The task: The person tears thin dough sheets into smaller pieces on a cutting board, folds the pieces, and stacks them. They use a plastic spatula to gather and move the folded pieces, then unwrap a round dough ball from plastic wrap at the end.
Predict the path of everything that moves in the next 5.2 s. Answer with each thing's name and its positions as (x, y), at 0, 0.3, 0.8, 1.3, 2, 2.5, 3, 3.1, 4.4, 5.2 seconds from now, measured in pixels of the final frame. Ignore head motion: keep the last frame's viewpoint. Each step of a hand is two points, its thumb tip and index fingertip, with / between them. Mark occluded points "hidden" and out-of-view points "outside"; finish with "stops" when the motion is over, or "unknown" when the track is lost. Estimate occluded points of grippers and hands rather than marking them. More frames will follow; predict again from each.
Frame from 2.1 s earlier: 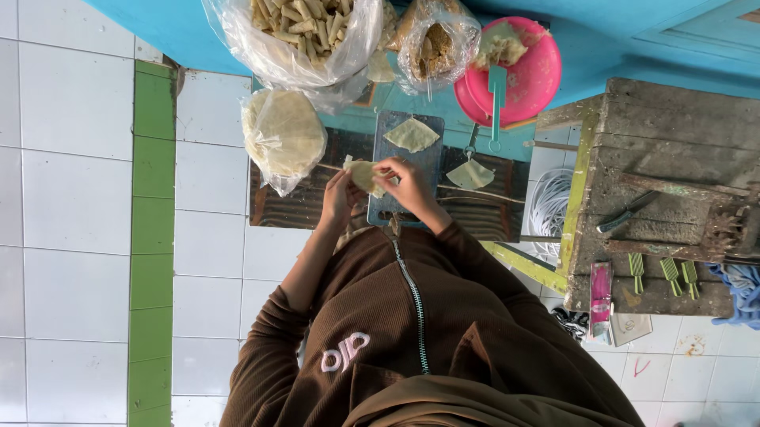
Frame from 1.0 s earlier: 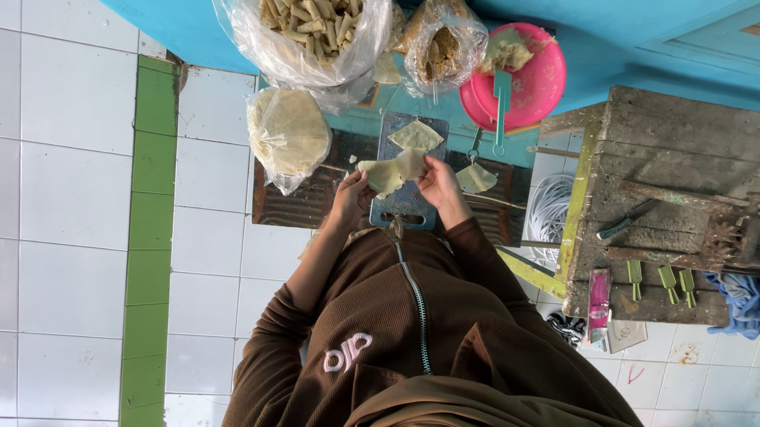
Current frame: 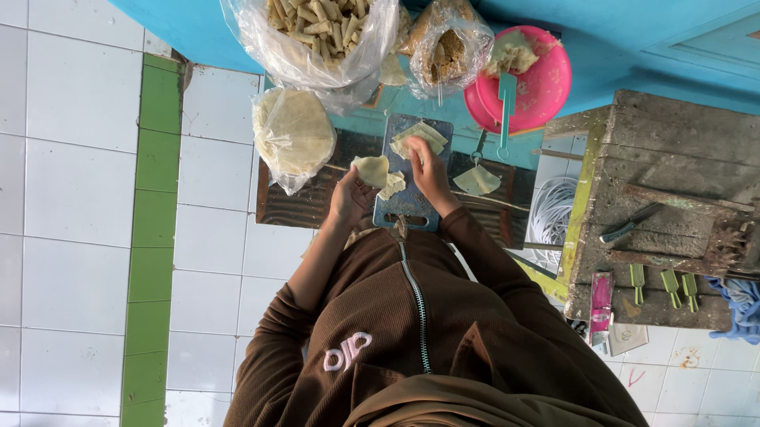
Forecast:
ragged thin dough sheet: (374, 172) (378, 172) (379, 177) (374, 176) (368, 179) (393, 190) (393, 190) (393, 190) (388, 194) (408, 206)
left hand: (352, 165)/(371, 163) (343, 159)/(383, 161) (375, 175)/(384, 170) (358, 172)/(370, 168) (352, 172)/(363, 168) (388, 161)/(392, 161) (400, 167)/(394, 164) (392, 165)/(388, 158) (384, 201)/(380, 188) (397, 208)/(405, 195)
right hand: (408, 151)/(408, 142) (380, 182)/(383, 169) (390, 174)/(387, 171) (441, 146)/(438, 147) (408, 167)/(403, 155) (409, 164)/(407, 163) (419, 159)/(422, 154) (419, 159)/(422, 155) (415, 190)/(413, 181) (467, 200)/(467, 195)

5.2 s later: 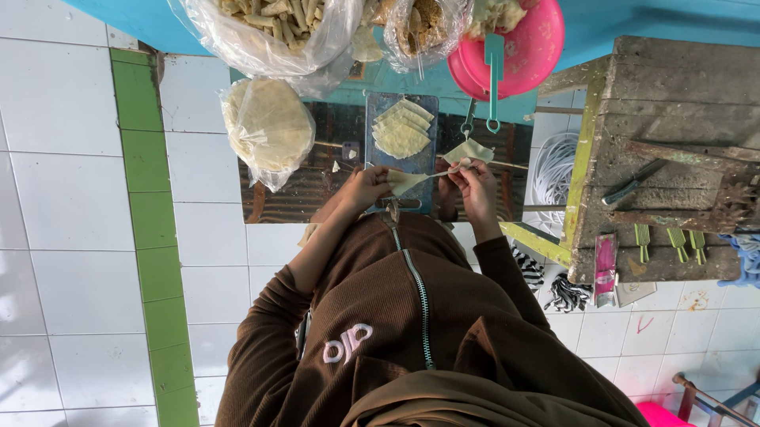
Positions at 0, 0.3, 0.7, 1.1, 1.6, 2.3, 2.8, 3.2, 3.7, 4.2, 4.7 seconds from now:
wedge-shaped thin dough sheet: (468, 153) (468, 153) (465, 155) (433, 166) (400, 137) (403, 146) (402, 139) hidden hidden hidden hidden
ragged thin dough sheet: (404, 181) (389, 179) (380, 174) hidden hidden (377, 174) (400, 159) stops
left hand: (394, 183)/(401, 169) (389, 181)/(396, 167) (378, 168)/(384, 161) (385, 169)/(384, 164) (384, 149)/(378, 145) (378, 161)/(377, 151) (389, 152)/(381, 130) (386, 148)/(384, 135) (383, 145)/(379, 140) stops
right hand: (466, 168)/(465, 162) (471, 168)/(468, 159) (478, 147)/(488, 148) (437, 164)/(436, 151) (414, 140)/(418, 126) (419, 149)/(428, 128) (406, 156)/(404, 150) (411, 146)/(412, 142) stops

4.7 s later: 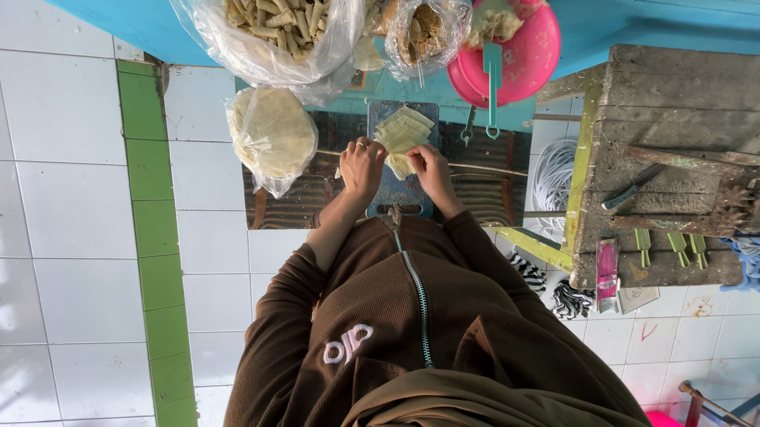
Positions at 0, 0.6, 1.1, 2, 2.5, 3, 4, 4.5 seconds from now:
ragged thin dough sheet: (400, 163) (401, 165) (396, 174) (432, 160) (392, 159) (392, 157) (401, 154) (401, 154)
small torn dough piece: hidden hidden hidden (362, 172) (346, 136) (343, 125) stops
left hand: (384, 154)/(381, 151) (380, 157)/(376, 139) (393, 167)/(395, 166) (356, 152)/(359, 153) (344, 134)/(343, 126) (372, 152)/(366, 132) (377, 162)/(360, 137) (372, 159)/(355, 135)
right hand: (409, 156)/(411, 154) (409, 162)/(411, 159) (403, 169)/(400, 164) (433, 147)/(429, 144) (391, 161)/(395, 147) (392, 157)/(399, 141) (486, 97)/(498, 79) (479, 93)/(490, 78)

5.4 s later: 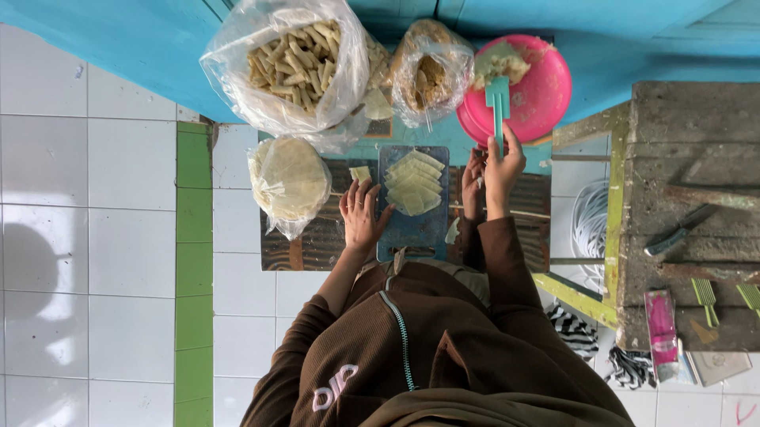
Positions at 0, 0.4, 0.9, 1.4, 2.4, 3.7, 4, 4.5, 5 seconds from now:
teal plastic spatula: (499, 114) (505, 105) (456, 177) (444, 191) (460, 167) (445, 152) (443, 156) (447, 146) (456, 154)
left hand: (392, 207)/(377, 185) (394, 206)/(378, 184) (404, 202)/(399, 173) (404, 195)/(403, 167) (407, 199)/(400, 166) (406, 200)/(393, 165) stops
right hand: (494, 136)/(505, 123) (499, 134)/(510, 120) (482, 197)/(480, 188) (474, 198)/(467, 190) (483, 181)/(483, 170) (467, 159)/(466, 152) (464, 165)/(464, 160) (465, 158)/(466, 151) (472, 164)/(473, 159)

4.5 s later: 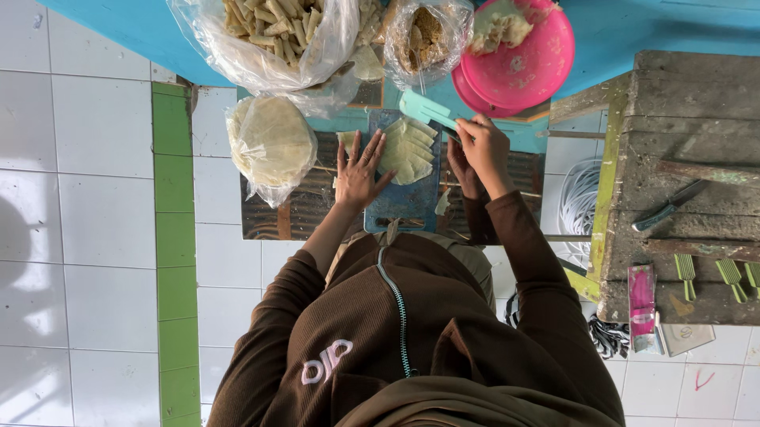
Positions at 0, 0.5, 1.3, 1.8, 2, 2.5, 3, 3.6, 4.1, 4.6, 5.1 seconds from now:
teal plastic spatula: (439, 115) (448, 124) (449, 126) (433, 141) (434, 143) (445, 139) (439, 160) (463, 121) (455, 128) (434, 119) (439, 147)
right hand: (458, 127)/(459, 121) (465, 135)/(466, 129) (466, 143)/(465, 136) (453, 153)/(453, 147) (454, 151)/(455, 151) (474, 154)/(470, 144) (468, 164)/(451, 159) (478, 135)/(475, 125) (472, 138)/(469, 130) (455, 129)/(452, 121) (464, 155)/(458, 145)

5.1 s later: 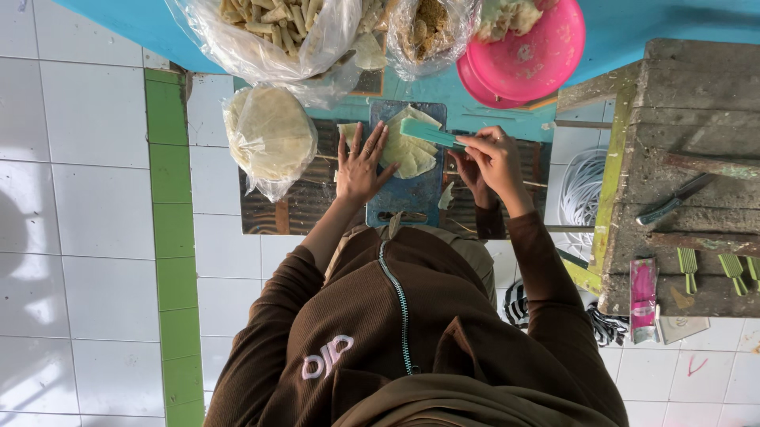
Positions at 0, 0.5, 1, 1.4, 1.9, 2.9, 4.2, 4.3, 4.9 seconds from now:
teal plastic spatula: (442, 138) (461, 123) (435, 121) (457, 113) (441, 142) (545, 73) (548, 64) stops
left hand: (398, 165)/(385, 126) (398, 165)/(385, 126) (397, 165)/(384, 126) (398, 166)/(385, 127) (397, 164)/(385, 125) (395, 163)/(383, 125) (390, 161)/(383, 151) (387, 156)/(383, 146) (393, 27)/outside
right hand: (467, 145)/(461, 136) (491, 134)/(480, 124) (460, 133)/(454, 124) (480, 134)/(473, 121) (463, 153)/(458, 148) (554, 104)/(553, 90) (452, 69)/(464, 63) (455, 72)/(465, 65) (465, 109)/(474, 102)

